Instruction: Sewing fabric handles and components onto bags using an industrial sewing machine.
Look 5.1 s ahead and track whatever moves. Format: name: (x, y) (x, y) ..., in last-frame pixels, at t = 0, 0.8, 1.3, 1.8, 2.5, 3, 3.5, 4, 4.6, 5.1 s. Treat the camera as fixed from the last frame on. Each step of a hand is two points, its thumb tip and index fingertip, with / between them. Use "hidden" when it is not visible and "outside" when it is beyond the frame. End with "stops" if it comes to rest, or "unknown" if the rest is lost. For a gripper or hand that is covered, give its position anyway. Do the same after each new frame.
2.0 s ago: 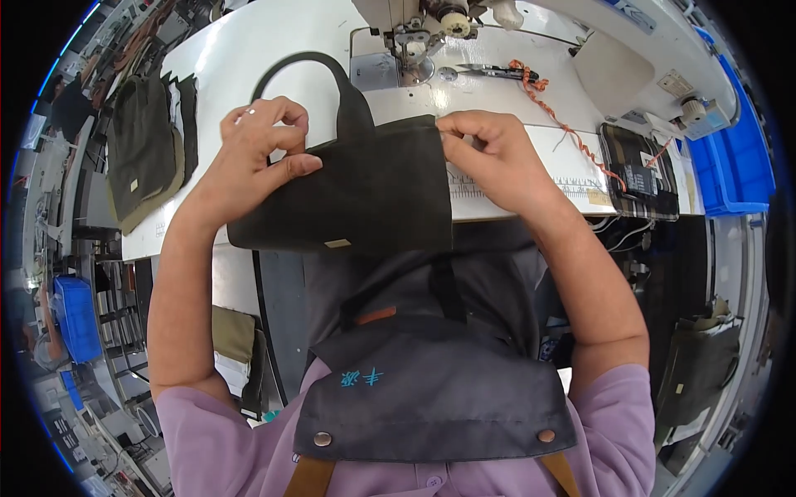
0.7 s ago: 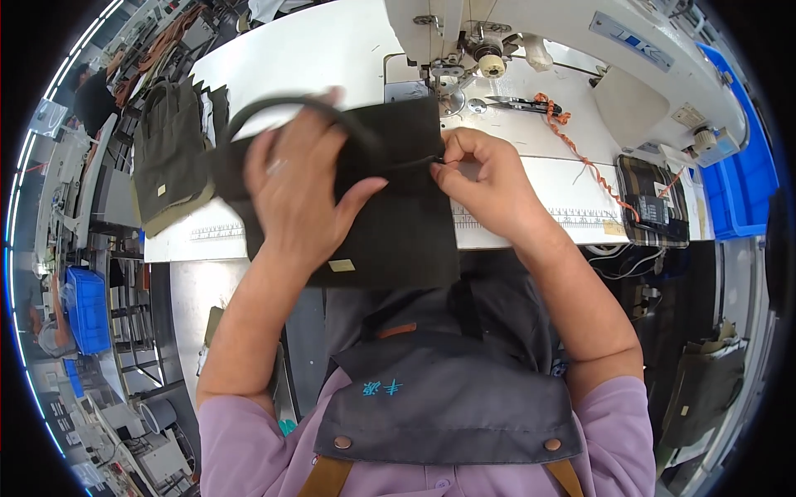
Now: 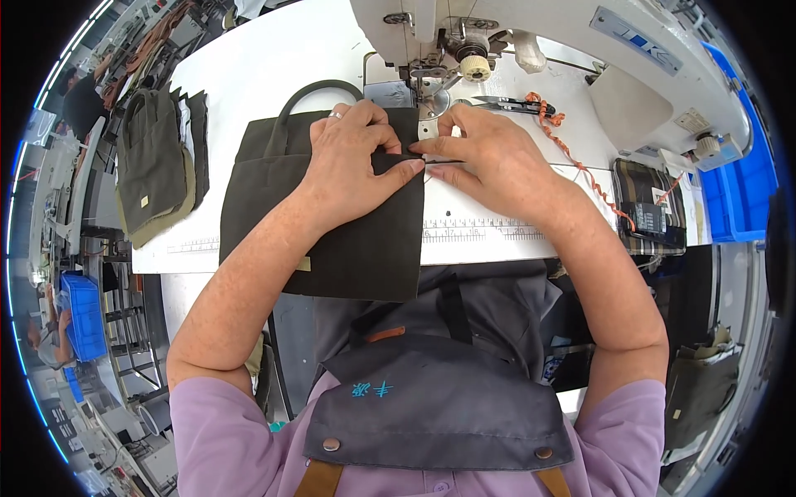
dark olive fabric tote bag with handles: (326, 203) (327, 198) (321, 201) (324, 195) (332, 155) stops
left hand: (406, 163)/(389, 157) (406, 162)/(393, 158) (398, 196)/(406, 164) (406, 174)/(405, 146) (415, 123)/(409, 103) (425, 138)/(408, 103) stops
right hand: (438, 168)/(426, 150) (447, 177)/(441, 169) (447, 181)/(433, 168) (448, 163)/(439, 150) (438, 148)/(433, 114) (452, 138)/(446, 109) (455, 125)/(439, 106) (448, 133)/(434, 111) (451, 115)/(451, 109) (491, 50)/(469, 59)

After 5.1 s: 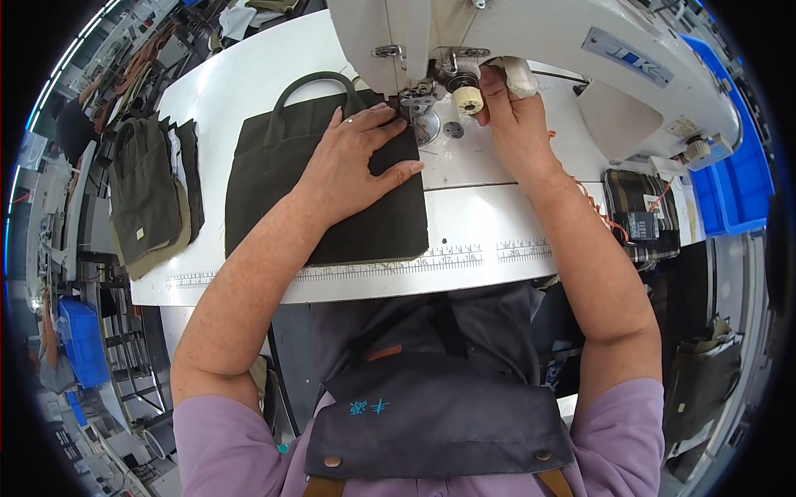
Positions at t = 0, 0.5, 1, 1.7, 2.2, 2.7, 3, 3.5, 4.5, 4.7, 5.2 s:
left hand: (415, 167)/(396, 122) (418, 176)/(399, 126) (414, 160)/(397, 117) (387, 128)/(394, 110) (382, 139)/(376, 105) (360, 136)/(376, 147) (358, 150)/(355, 184) (317, 123)/(350, 142) (319, 128)/(354, 144) (320, 125)/(354, 143) (394, 197)/(406, 144)
right hand: (480, 69)/(458, 79) (460, 94)/(450, 97) (445, 136)/(439, 126) (441, 145)/(445, 141) (426, 182)/(427, 152) (415, 185)/(416, 152) (419, 181)/(416, 149) (416, 147)/(429, 142) (426, 142)/(430, 140) (437, 143)/(436, 137) (434, 172)/(421, 153)

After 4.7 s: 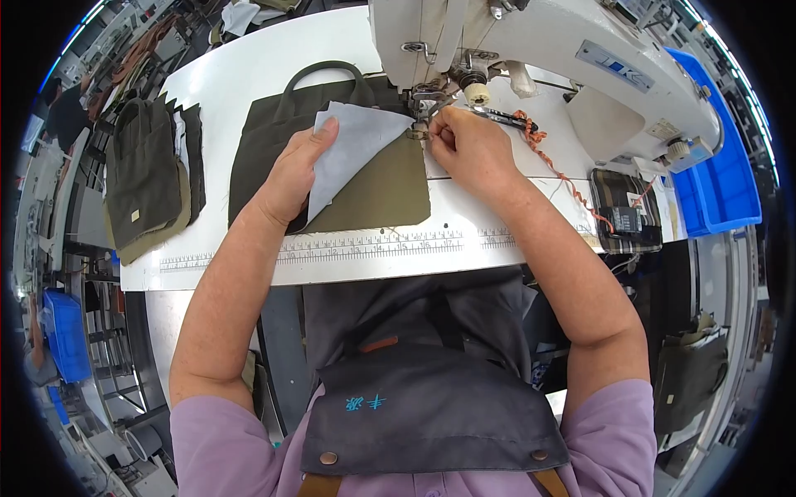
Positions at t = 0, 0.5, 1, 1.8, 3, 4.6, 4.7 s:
dark olive fabric tote bag with handles: (331, 157) (332, 156) (335, 154) (330, 148) (334, 134) stops
left hand: (331, 115)/(359, 136) (397, 186)/(409, 139) (376, 196)/(408, 154) (381, 207)/(409, 144) (393, 192)/(404, 184) (400, 188)/(405, 177) (400, 186)/(405, 172)
right hand: (436, 140)/(435, 135) (433, 166)/(421, 148) (436, 171)/(430, 157) (433, 160)/(428, 141) (446, 193)/(441, 183) (429, 185)/(432, 174) (429, 184)/(433, 174)

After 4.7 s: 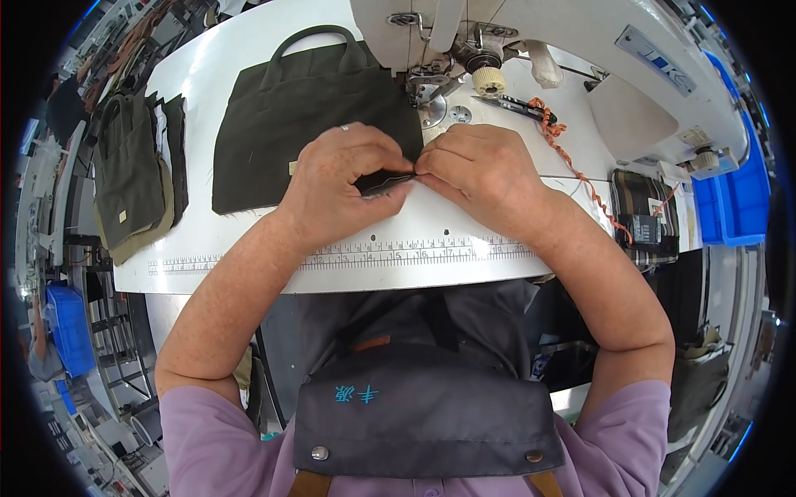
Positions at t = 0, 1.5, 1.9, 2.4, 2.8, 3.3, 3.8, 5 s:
dark olive fabric tote bag with handles: (321, 122) (311, 82) (290, 168) (311, 202) (320, 204) (324, 204) (333, 197) (340, 215)
left hand: (397, 182)/(403, 167) (363, 109)/(403, 106) (399, 166)/(406, 118) (398, 180)/(417, 129) (411, 167)/(418, 114) unknown
right hand: (430, 181)/(434, 170) (441, 148)/(431, 116) (439, 145)/(428, 114) (437, 144)/(431, 117) (444, 142)/(441, 119) (450, 142)/(446, 124) (455, 143)/(451, 127) (415, 300)/(420, 318)

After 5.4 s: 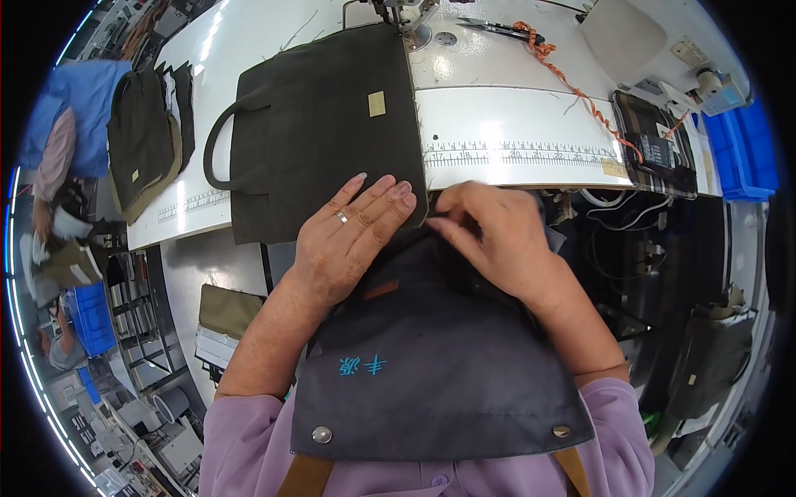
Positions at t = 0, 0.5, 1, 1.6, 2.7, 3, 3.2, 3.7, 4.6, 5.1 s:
dark olive fabric tote bag with handles: (331, 134) (325, 126) (322, 124) (325, 121) (317, 36) (317, 31) (316, 33) (311, 20) (291, 61) (290, 60)
left hand: (390, 231)/(405, 195) (322, 193)/(337, 148) (306, 230)/(344, 175) (411, 165)/(418, 119) (384, 38)/(384, 34) (387, 73)/(393, 56) (381, 94)/(397, 73) (375, 61)/(395, 45) (367, 71)/(394, 48) (375, 66)/(397, 44)
right hand: (431, 231)/(444, 222) (425, 210)/(422, 198) (431, 216)/(421, 203) (439, 217)/(432, 210) (412, 75)/(418, 69) (421, 83)/(424, 76) (425, 80)/(424, 76) (426, 61)/(424, 50) stops

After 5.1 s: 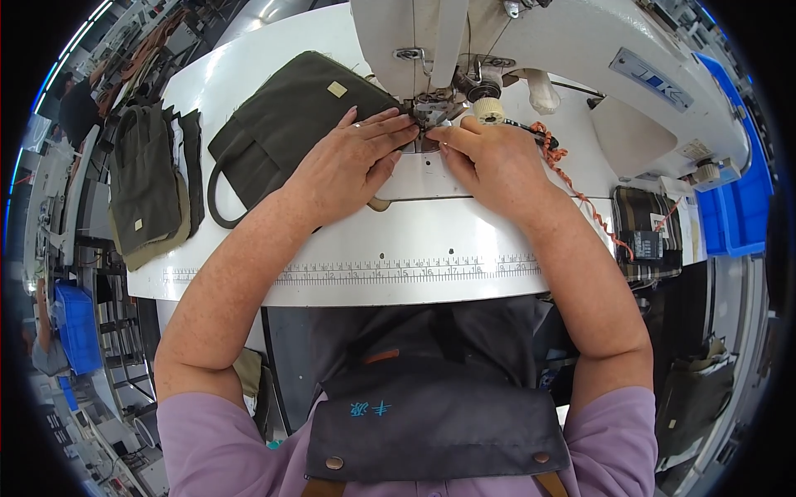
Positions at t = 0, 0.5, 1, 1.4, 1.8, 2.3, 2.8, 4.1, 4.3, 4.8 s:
dark olive fabric tote bag with handles: (306, 137) (323, 213) (330, 206) (332, 208) (329, 210) (329, 210) (330, 183) (299, 186) (288, 231) (279, 248)
left hand: (391, 154)/(414, 130) (413, 203)/(412, 156) (422, 195)/(421, 148) (401, 240)/(415, 193) (390, 242)/(411, 223) (386, 271)/(411, 233) (398, 245)/(417, 204) (358, 247)/(386, 200) (353, 330)/(351, 247) (249, 327)/(226, 316)
right hand: (447, 150)/(439, 140) (447, 149)/(427, 133) (448, 151)/(437, 138) (454, 156)/(446, 152) (442, 273)/(438, 249) (448, 266)/(439, 248) (448, 242)/(443, 217) (454, 146)/(452, 140) (457, 140)/(454, 130) (464, 142)/(459, 136)

